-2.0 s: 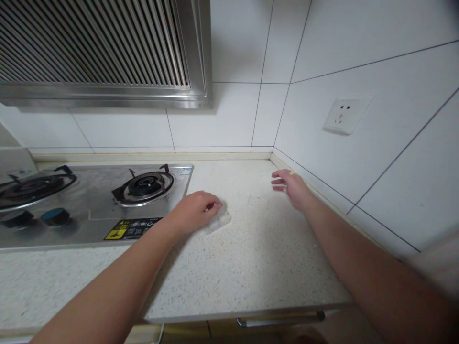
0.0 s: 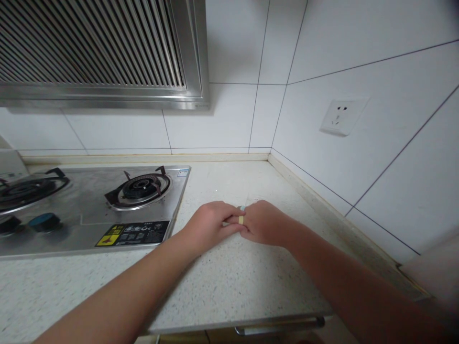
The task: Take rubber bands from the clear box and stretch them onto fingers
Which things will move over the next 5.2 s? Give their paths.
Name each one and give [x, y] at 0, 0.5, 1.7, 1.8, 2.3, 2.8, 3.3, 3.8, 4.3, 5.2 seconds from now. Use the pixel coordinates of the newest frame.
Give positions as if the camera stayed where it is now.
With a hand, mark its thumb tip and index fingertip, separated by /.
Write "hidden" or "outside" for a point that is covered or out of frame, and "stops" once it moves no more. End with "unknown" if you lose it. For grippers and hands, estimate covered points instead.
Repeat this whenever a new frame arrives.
yellow rubber band: [241, 220] [243, 218] [238, 229] [237, 229] [240, 226] [243, 224] [245, 223] [250, 216] hidden hidden
left hand: [244, 228]/[246, 217] [244, 225]/[243, 218] [239, 232]/[229, 230] [240, 234]/[229, 230] [243, 232]/[234, 225] [244, 228]/[235, 223] [249, 228]/[237, 222] [237, 220]/[231, 219] [249, 225]/[245, 216] [243, 224]/[239, 221]
right hand: [237, 226]/[238, 223] [241, 230]/[240, 227] [239, 239]/[248, 237] [240, 241]/[249, 238] [239, 244]/[246, 240] [238, 242]/[244, 239] [244, 250]/[243, 240] [251, 251]/[240, 232] [241, 246]/[242, 241] [241, 251]/[247, 242]

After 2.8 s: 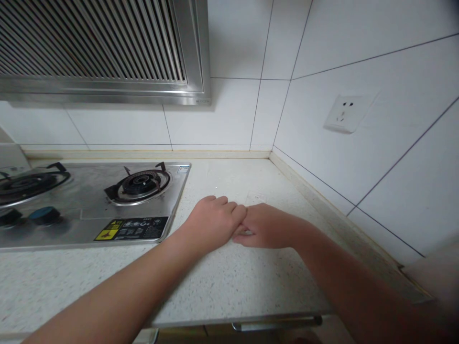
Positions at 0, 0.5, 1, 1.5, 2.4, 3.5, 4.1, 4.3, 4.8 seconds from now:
yellow rubber band: [242, 222] [245, 220] [249, 213] hidden hidden [241, 193] [241, 197] [241, 201] [243, 209]
light blue rubber band: hidden hidden hidden hidden hidden [238, 203] [239, 210] [240, 212] [244, 216]
left hand: [243, 225]/[234, 220] [248, 226]/[236, 220] [236, 217]/[230, 217] [248, 223]/[244, 213] [242, 221]/[238, 218] [235, 197]/[236, 196] [234, 200]/[237, 196] [243, 218]/[252, 202] [241, 215]/[247, 207]
right hand: [236, 239]/[243, 236] [242, 247]/[241, 238] [250, 248]/[239, 229] [240, 244]/[241, 238] [239, 248]/[245, 239] [226, 227]/[233, 181] [234, 234]/[223, 199] [235, 245]/[223, 234] [249, 245]/[228, 222]

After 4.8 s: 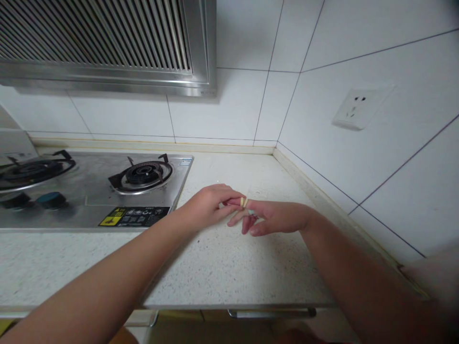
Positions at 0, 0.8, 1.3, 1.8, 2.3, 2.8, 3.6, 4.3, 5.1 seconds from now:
yellow rubber band: [243, 203] [237, 210] [241, 203] [243, 201] [239, 200] [234, 200] [227, 189] [220, 185] [225, 192]
light blue rubber band: [244, 210] [249, 218] [253, 212] [256, 208] [255, 209] [254, 208] [254, 193] [256, 195] hidden
left hand: [241, 209]/[247, 201] [247, 216]/[252, 213] [243, 209]/[251, 201] [242, 208]/[246, 200] [239, 204]/[245, 197] [238, 205]/[243, 199] [232, 192]/[225, 194] [217, 182]/[217, 182] [203, 177]/[203, 177]
right hand: [248, 238]/[228, 215] [247, 246]/[231, 229] [256, 234]/[232, 216] [258, 229]/[231, 206] [253, 225]/[231, 207] [253, 226]/[230, 204] [242, 201]/[234, 195] [244, 202]/[236, 197] [245, 202]/[239, 197]

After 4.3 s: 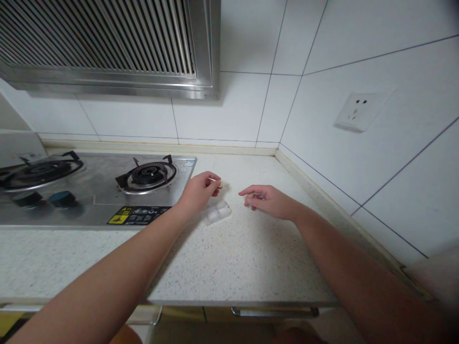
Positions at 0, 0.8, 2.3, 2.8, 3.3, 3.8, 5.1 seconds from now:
yellow rubber band: [224, 185] [229, 192] [234, 191] [227, 190] [221, 192] [221, 194] hidden
light blue rubber band: [259, 195] hidden hidden hidden hidden hidden [243, 202]
clear plastic compartment box: [217, 211] [217, 211] [217, 211] [217, 211] [217, 211] [226, 215] hidden
left hand: [221, 182]/[221, 183] [207, 177]/[207, 178] [236, 191]/[239, 184] [223, 186]/[228, 179] [217, 188]/[221, 186] [217, 190]/[221, 192] [241, 200]/[249, 189]
right hand: [247, 202]/[239, 197] [249, 203]/[242, 198] [236, 197]/[238, 197] [241, 186]/[241, 188] [238, 195]/[232, 191] [243, 190]/[237, 185] [230, 230]/[220, 224]

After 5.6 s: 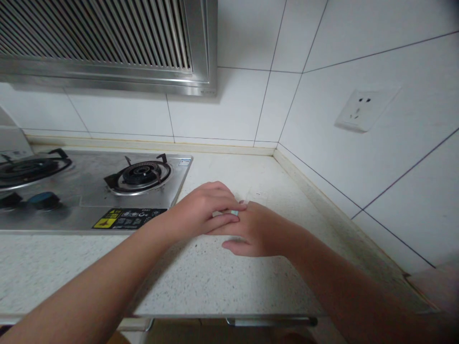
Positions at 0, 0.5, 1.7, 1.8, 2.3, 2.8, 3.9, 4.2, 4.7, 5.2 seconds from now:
light blue rubber band: [235, 212] hidden [245, 219] [246, 216] hidden hidden [249, 226] [248, 223] [248, 217] [247, 222]
left hand: [238, 218]/[250, 211] [241, 218]/[242, 212] [238, 222]/[234, 221] [236, 222]/[231, 221] [246, 223]/[244, 222] [250, 226]/[244, 225] [254, 232]/[246, 222] [244, 225]/[237, 223] [247, 224]/[238, 218] [252, 231]/[241, 217]
right hand: [226, 247]/[206, 236] [230, 279]/[207, 253] [262, 280]/[218, 240] [265, 276]/[220, 235] [274, 279]/[218, 219] [274, 272]/[222, 201] [279, 279]/[225, 201] [275, 272]/[225, 195] [276, 250]/[230, 189] [272, 251]/[227, 193]

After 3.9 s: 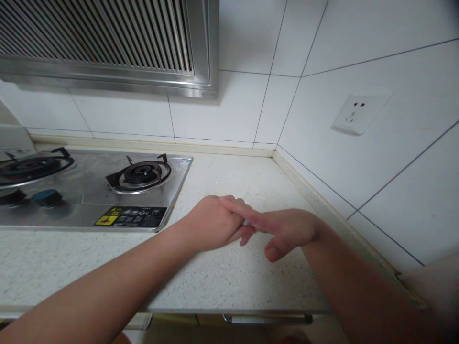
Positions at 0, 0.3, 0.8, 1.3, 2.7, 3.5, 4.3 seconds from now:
light blue rubber band: [246, 224] [246, 221] [246, 215] [244, 220] hidden [238, 219] hidden
left hand: [251, 230]/[244, 221] [242, 223]/[236, 222] [245, 222]/[236, 216] [249, 228]/[239, 216] [249, 228]/[239, 220] [242, 226]/[227, 223] [245, 227]/[237, 229]
right hand: [274, 273]/[224, 199] [269, 266]/[223, 193] [270, 245]/[229, 188] [267, 246]/[226, 191] [269, 248]/[228, 190] [271, 242]/[229, 188] [256, 275]/[225, 191]

